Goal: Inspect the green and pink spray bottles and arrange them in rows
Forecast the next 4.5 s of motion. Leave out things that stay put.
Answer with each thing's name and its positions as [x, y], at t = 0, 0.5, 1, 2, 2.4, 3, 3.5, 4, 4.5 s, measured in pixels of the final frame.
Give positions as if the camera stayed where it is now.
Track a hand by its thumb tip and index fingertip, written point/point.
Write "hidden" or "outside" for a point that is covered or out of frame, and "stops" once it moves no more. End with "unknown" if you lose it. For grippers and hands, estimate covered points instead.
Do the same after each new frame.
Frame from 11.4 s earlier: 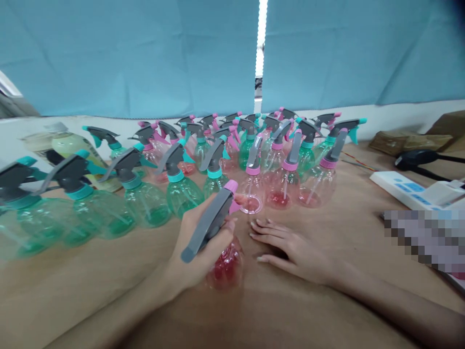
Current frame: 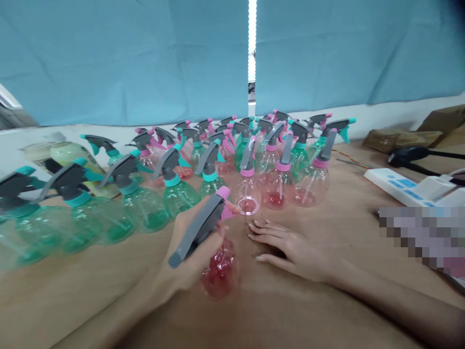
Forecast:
pink spray bottle with grey trigger head: [217, 257] hidden hidden [355, 204] [349, 180] [336, 173] [340, 181] stops
right hand: [260, 262]/[247, 237] [259, 276]/[247, 238] [270, 319]/[256, 235] [373, 225]/[369, 201] [357, 187]/[357, 171] [345, 183]/[353, 156] [317, 262]/[313, 221] [240, 296]/[239, 248] [116, 333]/[133, 278]

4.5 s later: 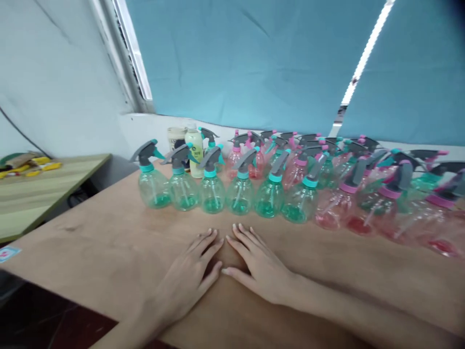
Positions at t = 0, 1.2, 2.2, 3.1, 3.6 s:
green spray bottle with grey trigger head: [153, 183] [145, 190] [269, 260] [306, 229] [319, 232]
left hand: [219, 265]/[223, 241] [154, 185]/[144, 179] [283, 274]/[257, 241] [215, 202]/[175, 180] unknown
right hand: [226, 272]/[229, 238] [181, 264]/[185, 234] [273, 321]/[271, 237] [299, 254]/[302, 210] [315, 262]/[312, 210]

